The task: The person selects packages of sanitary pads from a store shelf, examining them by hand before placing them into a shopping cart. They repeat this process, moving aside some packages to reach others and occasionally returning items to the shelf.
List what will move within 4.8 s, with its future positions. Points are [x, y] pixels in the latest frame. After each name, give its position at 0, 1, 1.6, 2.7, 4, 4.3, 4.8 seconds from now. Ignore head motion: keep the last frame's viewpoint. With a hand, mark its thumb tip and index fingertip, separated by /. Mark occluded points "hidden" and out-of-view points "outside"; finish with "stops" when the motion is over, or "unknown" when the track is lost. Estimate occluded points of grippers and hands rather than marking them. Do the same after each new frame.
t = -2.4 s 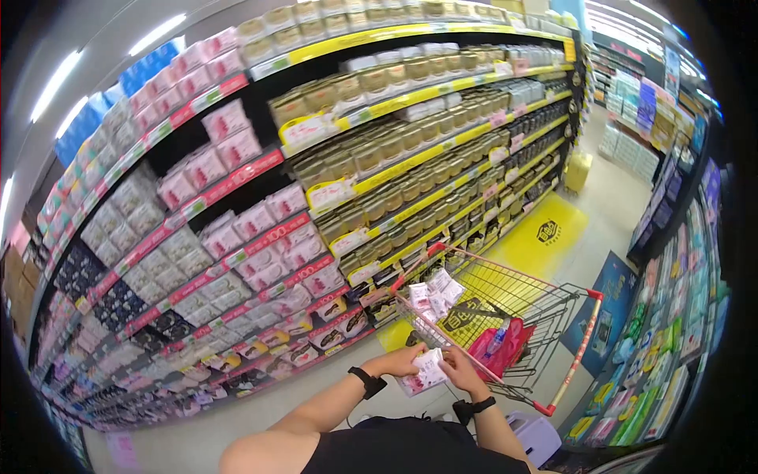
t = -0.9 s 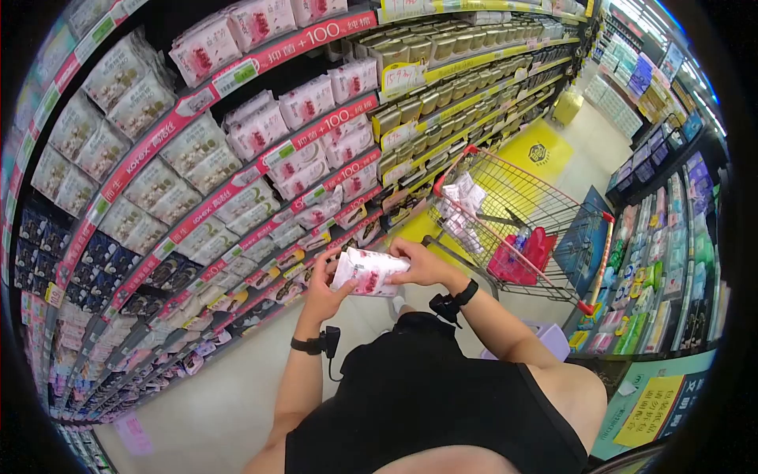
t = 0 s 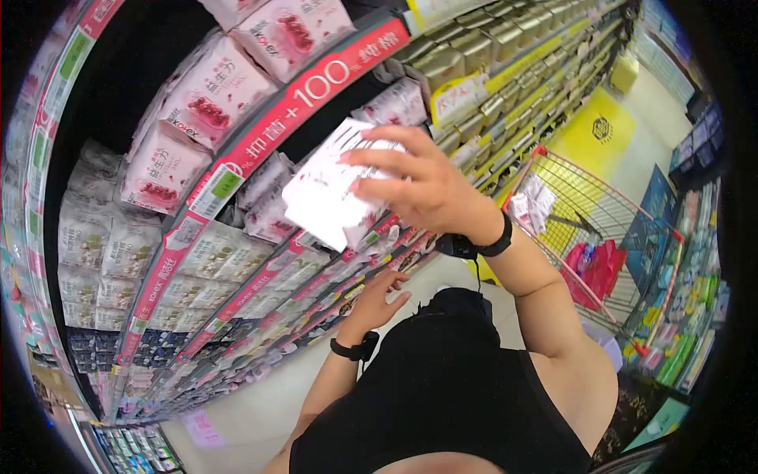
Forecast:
large pink Kotex pad pack: hidden [152, 110] [152, 110] [152, 110] [162, 111] stops
left hand: [408, 293]/[406, 278] [356, 298]/[357, 286] [369, 291]/[370, 278] [316, 286]/[315, 281] [321, 296]/[321, 291] stops
right hand: [388, 185]/[359, 187] [330, 138]/[324, 126] [303, 167]/[306, 121] [116, 134]/[112, 117] [166, 104]/[156, 96] [177, 96]/[165, 93] [169, 101]/[161, 94]

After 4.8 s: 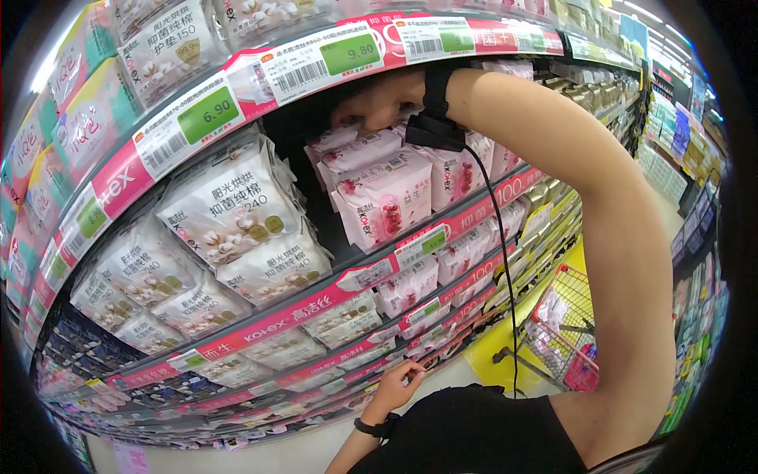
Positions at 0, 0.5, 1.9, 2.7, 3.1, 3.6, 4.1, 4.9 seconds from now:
large pink Kotex pad pack: [334, 143] [326, 123] [362, 134] stops
left hand: [424, 374]/[421, 370] [425, 375]/[421, 372] [435, 379]/[433, 375] [437, 378]/[436, 374] [437, 377]/[435, 372] [438, 381]/[436, 376] [436, 380]/[434, 374] [431, 379]/[430, 372]
right hand: [365, 139]/[341, 126] [346, 110]/[317, 82] [383, 99]/[364, 78] [398, 65]/[376, 66] [399, 106]/[386, 99] [404, 103]/[394, 98] [402, 107]/[394, 101] [397, 111]/[392, 101]

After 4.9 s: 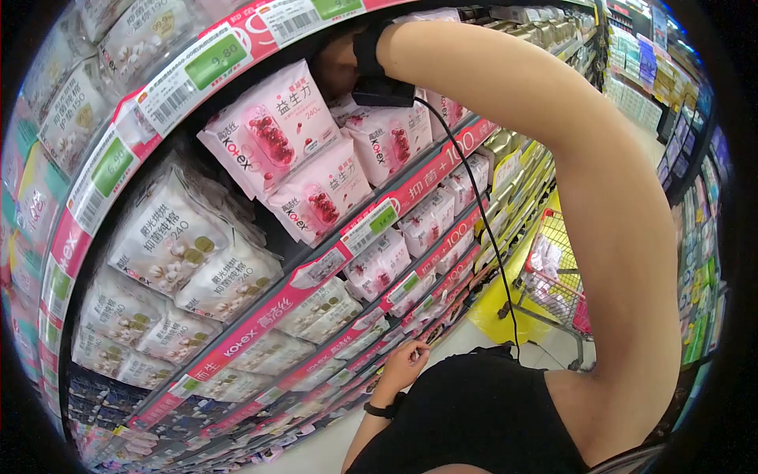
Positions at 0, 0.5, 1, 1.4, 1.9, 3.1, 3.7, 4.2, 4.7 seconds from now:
large pink Kotex pad pack: hidden [326, 79] [320, 60] [337, 74] [354, 73] [372, 79] [356, 82] [352, 77] [344, 78]
left hand: [428, 354]/[426, 348] [430, 357]/[427, 350] [439, 356]/[437, 351] [443, 357]/[440, 350] [444, 359]/[442, 353] [341, 297]/[297, 283] [224, 410]/[206, 408] unknown
right hand: [327, 93]/[322, 84] [321, 76]/[313, 67] [361, 48]/[341, 37] [385, 60]/[350, 37] [411, 57]/[357, 31] [414, 66]/[365, 37] [378, 94]/[365, 36] [366, 89]/[363, 29] [356, 88]/[356, 42]

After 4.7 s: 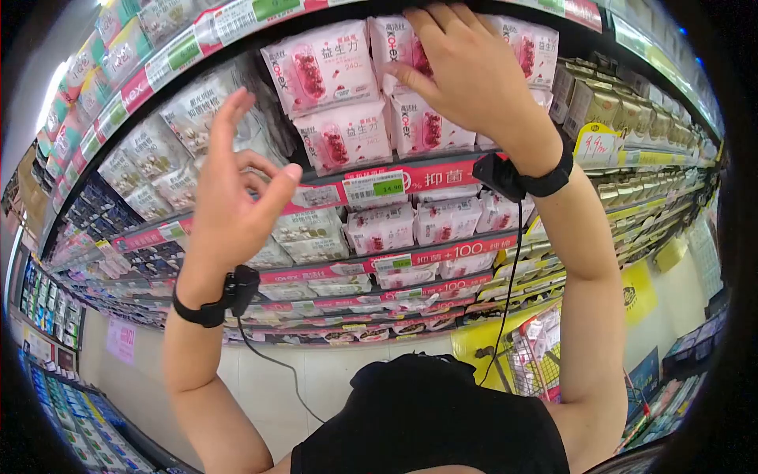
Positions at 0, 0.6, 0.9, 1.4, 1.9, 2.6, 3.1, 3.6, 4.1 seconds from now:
large pink Kotex pad pack: [415, 50] [419, 52] [418, 51] [422, 54] [433, 61] stops
left hand: [292, 167]/[241, 94] [319, 141]/[285, 76] [317, 148]/[277, 81] [310, 206]/[238, 108] [348, 332]/[360, 311] [446, 388]/[456, 385] [527, 403]/[529, 398] [586, 394]/[585, 391] [530, 375]/[529, 370]
right hand: [404, 60]/[419, 20] [404, 71]/[421, 14] [396, 66]/[412, 16] [409, 89]/[417, 25] [434, 293]/[444, 288] [447, 377]/[453, 379] [527, 422]/[532, 419] [571, 434]/[574, 435] [588, 421]/[589, 423]

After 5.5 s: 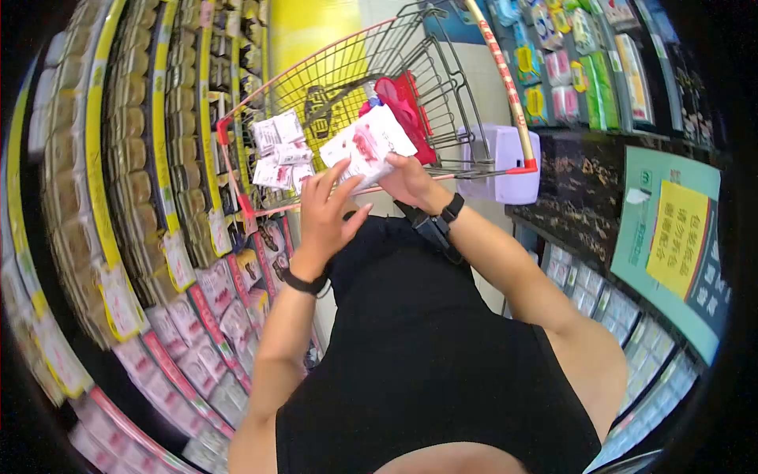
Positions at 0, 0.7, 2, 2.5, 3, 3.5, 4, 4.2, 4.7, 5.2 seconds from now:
small pink sanitary pad pack: [367, 148] [344, 277] [135, 400] hidden hidden hidden hidden hidden hidden [123, 372]
left hand: [365, 204]/[359, 175] [333, 306]/[302, 288] [246, 404]/[231, 407] [237, 391]/[227, 391] [239, 391]/[229, 390] [249, 394]/[240, 393] [258, 399]/[251, 399] [260, 400]/[253, 401] [268, 398]/[261, 396] [288, 390]/[281, 390]
right hand: [387, 152]/[361, 136] [326, 247]/[317, 265] [133, 391]/[125, 409] [113, 363]/[107, 364] [117, 367]/[117, 366] [144, 388]/[133, 381] [144, 391]/[135, 385] [139, 386]/[131, 380] [125, 377]/[122, 374] [186, 380]/[185, 379]

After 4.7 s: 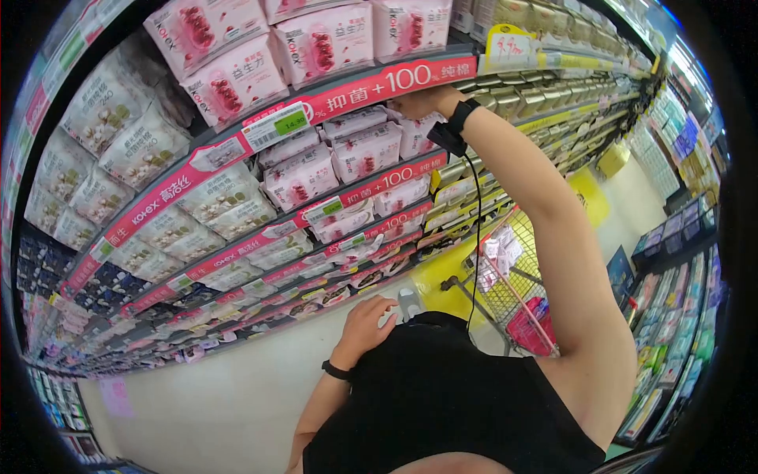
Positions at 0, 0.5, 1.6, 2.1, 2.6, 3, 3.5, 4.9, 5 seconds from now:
small pink sanitary pad pack: hidden hidden [511, 240] [503, 246] [537, 241] [520, 268] [401, 298] [355, 139] [341, 144]
left hand: [396, 316]/[395, 306] [393, 335]/[392, 327] [506, 281]/[505, 272] [511, 269]/[507, 262] [483, 290]/[482, 278] [419, 336]/[420, 323] [388, 324]/[375, 299] [415, 255]/[411, 241] [406, 261]/[402, 247]
right hand: [391, 102]/[391, 98] [452, 212]/[458, 211] [500, 253]/[504, 249] [491, 259]/[492, 250] [534, 247]/[532, 249] [530, 274]/[523, 273] [418, 310]/[408, 276] [390, 136]/[368, 112] [374, 139]/[355, 116]

